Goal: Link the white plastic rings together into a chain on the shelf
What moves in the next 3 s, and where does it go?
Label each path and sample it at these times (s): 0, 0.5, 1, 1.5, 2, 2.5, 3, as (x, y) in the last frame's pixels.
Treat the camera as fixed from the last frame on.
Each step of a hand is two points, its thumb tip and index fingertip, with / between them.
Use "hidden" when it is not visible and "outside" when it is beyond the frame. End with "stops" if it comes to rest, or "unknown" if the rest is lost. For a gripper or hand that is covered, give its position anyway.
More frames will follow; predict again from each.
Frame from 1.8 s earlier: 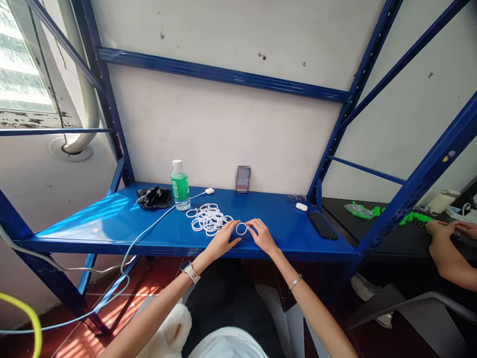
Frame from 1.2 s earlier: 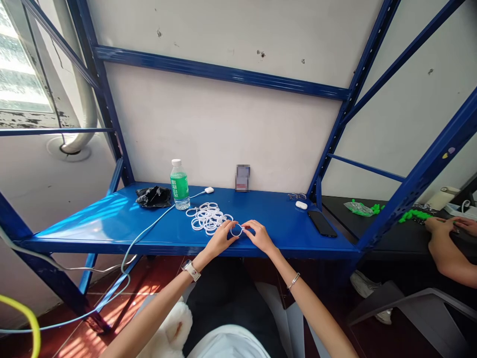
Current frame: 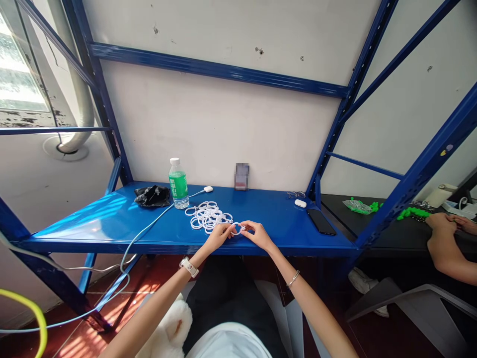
left hand: (237, 225)/(236, 234) (240, 234)/(239, 220) (240, 233)/(239, 224) (240, 233)/(238, 223) (239, 234)/(239, 222) (240, 234)/(240, 220) (239, 233)/(242, 224)

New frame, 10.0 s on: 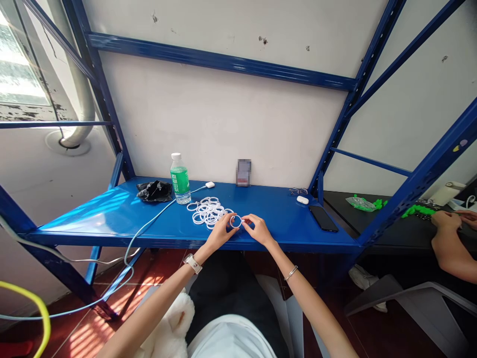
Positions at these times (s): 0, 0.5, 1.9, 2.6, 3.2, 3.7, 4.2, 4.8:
left hand: (238, 226)/(238, 216) (238, 226)/(238, 215) (236, 220)/(236, 228) (238, 227)/(238, 214) stops

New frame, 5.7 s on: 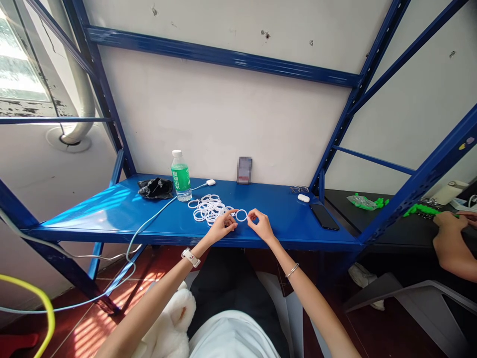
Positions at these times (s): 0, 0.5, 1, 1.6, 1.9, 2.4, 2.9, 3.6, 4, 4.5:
white plastic ring: (241, 216) (268, 210) stops
white plastic ring: (230, 209) (230, 209) (230, 209) (240, 215) (243, 214) (242, 219) (242, 219) (237, 221) stops
left hand: (239, 223)/(240, 211) (238, 222)/(240, 222) (238, 227)/(242, 227) (237, 226)/(241, 226) (238, 225)/(243, 215) (242, 226)/(242, 226) (241, 223)/(240, 224) (237, 216)/(236, 222) (242, 225)/(240, 215) (241, 225)/(239, 214)
right hand: (249, 217)/(248, 218) (271, 213)/(273, 214) (260, 212)/(256, 209) (241, 219)/(236, 214) (249, 212)/(248, 210) (248, 215)/(247, 217) (247, 217)/(246, 216) (243, 220)/(242, 218) stops

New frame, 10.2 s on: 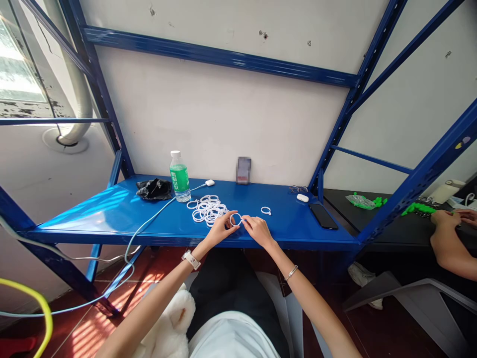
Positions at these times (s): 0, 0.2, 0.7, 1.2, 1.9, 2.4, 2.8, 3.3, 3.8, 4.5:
white plastic ring: (236, 220) (236, 220) (236, 220) (236, 221) (236, 221) (265, 206) (265, 209) stops
white plastic ring: hidden hidden hidden hidden hidden hidden hidden (209, 209) (216, 205) (238, 223)
left hand: (241, 225)/(239, 212) (241, 225)/(239, 212) (240, 225)/(240, 213) (240, 226)/(240, 215) (241, 225)/(240, 213) (238, 223)/(240, 219) (235, 221)/(240, 219) (213, 207)/(212, 211) (221, 210)/(221, 211) (239, 228)/(237, 231)
right hand: (243, 221)/(240, 219) (243, 221)/(241, 220) (243, 222)/(240, 222) (243, 222)/(240, 223) (242, 222)/(241, 223) (268, 207)/(268, 213) (269, 210)/(270, 216) (267, 210)/(269, 217) (267, 211)/(269, 217) (243, 225)/(242, 222)

